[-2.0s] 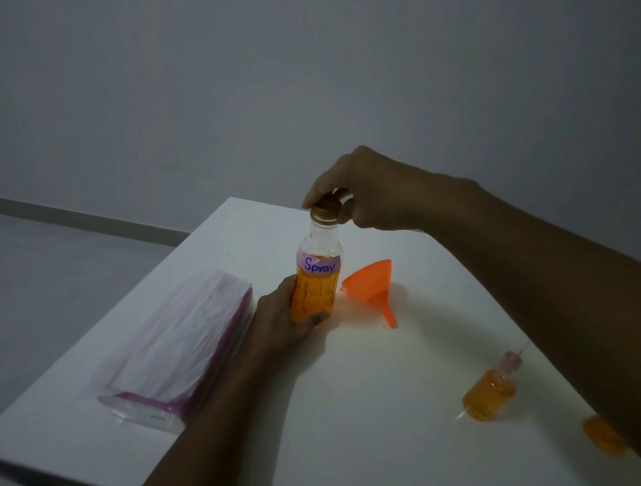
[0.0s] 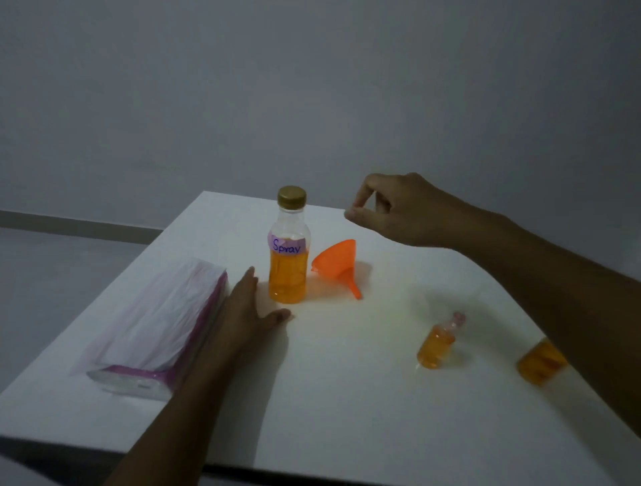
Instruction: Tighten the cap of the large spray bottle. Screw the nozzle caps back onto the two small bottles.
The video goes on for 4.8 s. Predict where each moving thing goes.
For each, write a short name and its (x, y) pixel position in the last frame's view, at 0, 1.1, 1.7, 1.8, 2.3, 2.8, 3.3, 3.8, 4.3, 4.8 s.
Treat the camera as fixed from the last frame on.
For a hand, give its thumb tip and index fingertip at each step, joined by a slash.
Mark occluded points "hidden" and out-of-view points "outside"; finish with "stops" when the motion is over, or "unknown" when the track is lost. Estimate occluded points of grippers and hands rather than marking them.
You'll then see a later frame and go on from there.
short plain mini spray bottle: (437, 346) (436, 341) (406, 325) (407, 326) (417, 336) (421, 342) (424, 344) (429, 349) stops
pink spray nozzle with tube: (459, 318) (467, 318) (508, 316) (509, 315) (449, 321) (467, 327) (469, 336) stops
clear plastic nozzle cover: hidden hidden (524, 319) (525, 317) (504, 318) (482, 319) (483, 334) (483, 335) stops
left hand: (290, 310)/(261, 269) (452, 343)/(438, 322) (427, 333)/(411, 304) (428, 336)/(412, 306) (445, 351)/(425, 318) (447, 354)/(435, 323) (449, 355)/(438, 325) (450, 359)/(441, 329) stops
right hand: (345, 210)/(358, 210) (454, 315)/(467, 313) (482, 323)/(493, 302) (483, 322)/(493, 300) (447, 329)/(438, 310) (451, 343)/(454, 311) (456, 343)/(455, 324) (452, 334)/(475, 351) (471, 331)/(464, 327) (462, 354)/(460, 332)

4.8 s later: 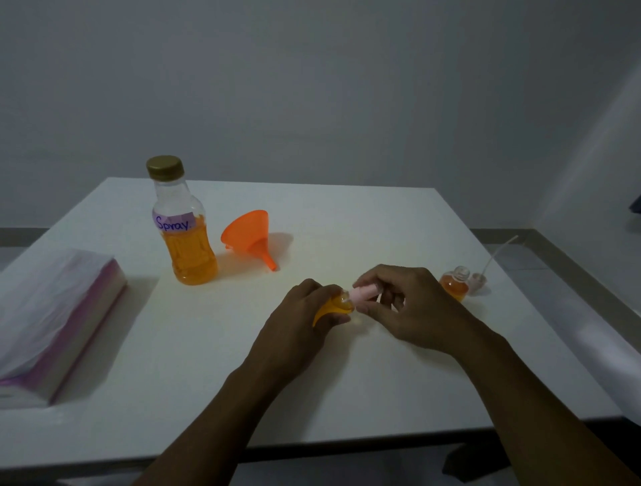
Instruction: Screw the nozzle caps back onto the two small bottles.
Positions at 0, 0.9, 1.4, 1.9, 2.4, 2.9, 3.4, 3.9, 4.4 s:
short plain mini spray bottle: (332, 307) (291, 299) (281, 316) (285, 303) (288, 293) (265, 308) stops
pink spray nozzle with tube: (363, 294) (295, 272) (279, 285) (292, 279) (302, 274) (262, 279) stops
taller labeled mini spray bottle: (454, 287) (454, 287) (454, 287) (454, 287) (454, 287) (454, 287) (454, 287) (452, 294) (394, 285)
pale pink spray nozzle with tube: (477, 281) (477, 281) (477, 281) (477, 281) (477, 281) (477, 281) (477, 281) (483, 276) (501, 263)
clear plastic nozzle cover: hidden hidden (476, 293) (476, 293) (476, 293) (476, 293) (476, 293) (493, 281) (518, 265)
clear plastic nozzle cover: (375, 290) (297, 260) (278, 273) (295, 269) (309, 266) (260, 268) stops
left hand: (348, 314)/(344, 288) (299, 296)/(289, 274) (296, 297)/(268, 257) (345, 299)/(336, 268) (304, 295)/(305, 265) (277, 295)/(267, 281) (402, 313)/(385, 264) (465, 303)/(452, 277) (409, 295)/(397, 269)
right hand: (354, 307)/(356, 287) (358, 297)/(376, 315) (403, 336)/(409, 349) (483, 342)/(473, 344) (487, 331)/(479, 329) (478, 330)/(475, 329) (488, 311)/(492, 300) (472, 275)/(481, 275) (489, 267)/(486, 248)

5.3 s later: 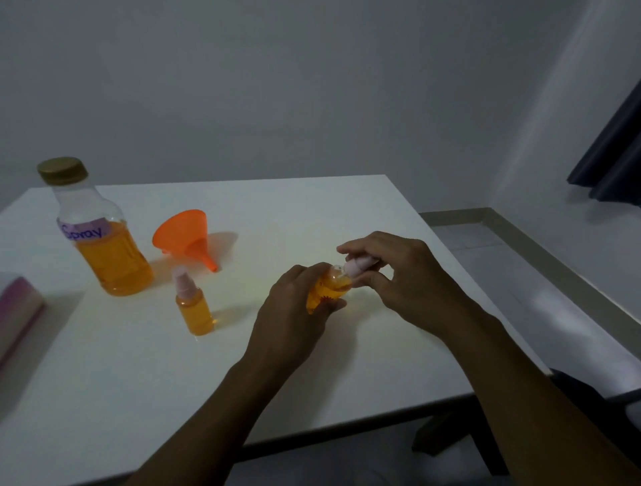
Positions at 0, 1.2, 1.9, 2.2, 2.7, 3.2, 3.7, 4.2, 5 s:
taller labeled mini spray bottle: (327, 288) (335, 291) (324, 279) (324, 282) (310, 290) (283, 294) (269, 306) (262, 301) (269, 307)
pale pink spray nozzle with tube: (357, 266) (367, 273) (348, 256) (339, 263) (319, 256) (287, 263) (276, 279) (267, 273) (292, 281)
clear plastic nozzle cover: (371, 261) (380, 267) (360, 248) (349, 252) (391, 249) (390, 259) (379, 262) (373, 259) (304, 269)
left hand: (343, 301)/(331, 268) (355, 306)/(342, 270) (336, 293)/(324, 261) (335, 295)/(326, 264) (337, 298)/(308, 225) (300, 281)/(295, 233) (285, 292)/(283, 254) (278, 282)/(273, 250) (297, 316)/(287, 277)
right hand: (352, 277)/(344, 254) (359, 284)/(360, 269) (342, 263)/(347, 248) (346, 247)/(344, 248) (390, 243)/(387, 242) (379, 262)/(381, 257) (368, 265)/(371, 260) (362, 263)/(363, 254) (302, 276)/(301, 254)

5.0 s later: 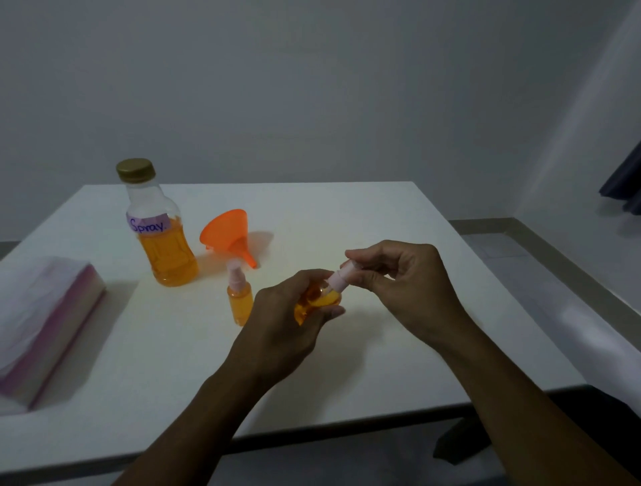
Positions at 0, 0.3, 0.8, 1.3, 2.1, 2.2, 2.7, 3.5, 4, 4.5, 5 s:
short plain mini spray bottle: (240, 304) (240, 304) (240, 304) (237, 307) (287, 301) (295, 299) (324, 293) (329, 298) (321, 292) (325, 288) (319, 282)
pink spray nozzle with tube: (236, 277) (236, 277) (236, 277) (237, 277) (303, 279) (310, 278) (335, 264) (335, 270) (329, 263) (332, 263) (323, 261)
taller labeled mini spray bottle: (317, 301) (305, 296) (146, 296) stops
pale pink spray nozzle with tube: (340, 278) (329, 270) (133, 251) (130, 260) stops
clear plastic nozzle cover: (351, 267) (340, 256) (132, 234) (129, 248) (120, 251) stops
clear plastic nozzle cover: (234, 266) (234, 266) (234, 266) (237, 266) (310, 265) (319, 262) (406, 241) (422, 243) stops
left hand: (343, 310)/(333, 274) (337, 306)/(323, 269) (161, 271)/(132, 247) (159, 279)/(123, 256) (308, 311)/(301, 274) (317, 308)/(307, 271) (347, 306)/(329, 256) (340, 302)/(347, 251) (331, 302)/(321, 252) (350, 276)/(338, 236) (340, 268)/(331, 246)
right hand: (348, 273)/(347, 253) (345, 269)/(341, 237) (261, 295)/(265, 268) (222, 285)/(236, 278) (300, 263)/(306, 263) (310, 259)/(314, 261) (404, 238)/(402, 233) (415, 241)/(415, 238) stops

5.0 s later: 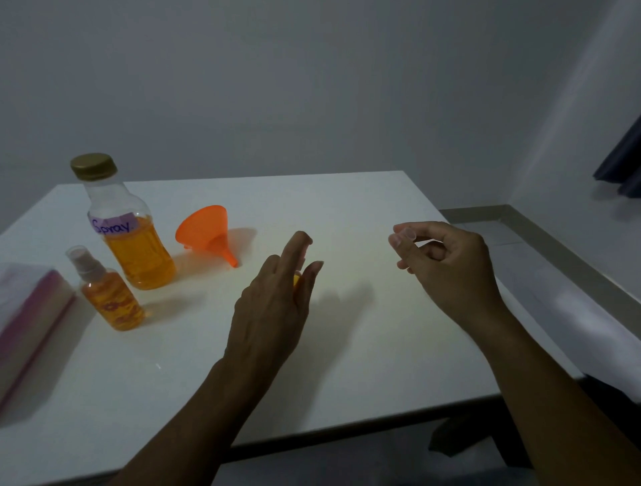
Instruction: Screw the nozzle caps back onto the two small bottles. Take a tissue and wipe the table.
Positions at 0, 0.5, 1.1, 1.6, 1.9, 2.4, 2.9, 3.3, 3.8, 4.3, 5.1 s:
short plain mini spray bottle: (296, 282) (291, 285) (285, 292) (252, 305) (176, 329) (108, 350) stops
pink spray nozzle with tube: (301, 259) (297, 260) (304, 274) (274, 283) (166, 293) (82, 319) stops
clear plastic nozzle cover: (406, 235) (384, 241) (318, 264) (287, 270) (169, 279) (80, 305) (68, 312) stops
white tissue: (20, 293) (20, 293) (20, 293) (20, 293) (20, 293) (20, 293) (20, 293) outside (54, 367) (298, 339) (292, 336)
left hand: (320, 265)/(310, 242) (312, 276)/(294, 253) (305, 298)/(302, 274) (271, 303)/(269, 280) (186, 312)/(173, 292) (110, 333)/(87, 311) outside outside outside/(37, 388) (238, 306)/(260, 301) (231, 297)/(240, 281)
right hand: (399, 233)/(400, 227) (384, 239)/(385, 222) (319, 269)/(317, 247) (296, 273)/(293, 254) (293, 313)/(283, 300) (267, 351)/(255, 323) (250, 360)/(244, 318) (252, 362)/(246, 320) (228, 377)/(221, 311) (301, 339)/(297, 331) (277, 322)/(265, 284)

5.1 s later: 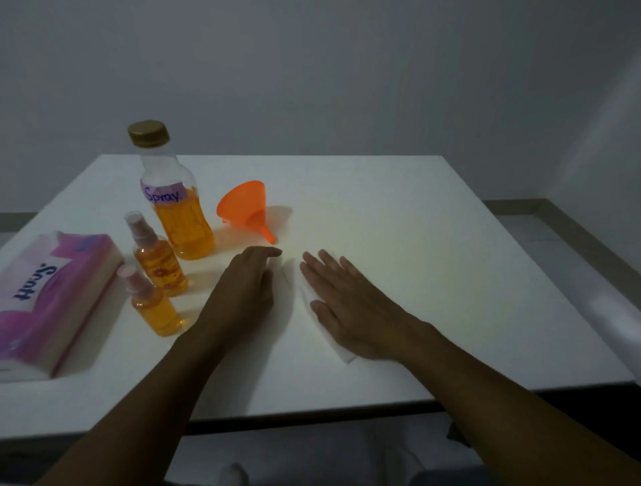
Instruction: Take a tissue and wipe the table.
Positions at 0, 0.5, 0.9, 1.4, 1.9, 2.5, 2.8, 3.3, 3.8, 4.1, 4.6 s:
white tissue: (325, 316) (398, 275) (367, 253) (444, 249) (352, 284) (307, 254) (422, 250) (363, 291) (389, 231) (316, 266) (446, 248)
left hand: (270, 272)/(279, 258) (267, 286)/(269, 267) (269, 282)/(270, 264) (271, 283)/(271, 261) stops
right hand: (316, 300)/(305, 262) (408, 272)/(406, 244) (360, 260)/(364, 232) (478, 274)/(451, 234) (425, 305)/(370, 270) (337, 271)/(315, 240) (455, 271)/(426, 236) (423, 309)/(380, 280) (403, 246)/(396, 215) (354, 289)/(322, 258) (463, 265)/(449, 232)

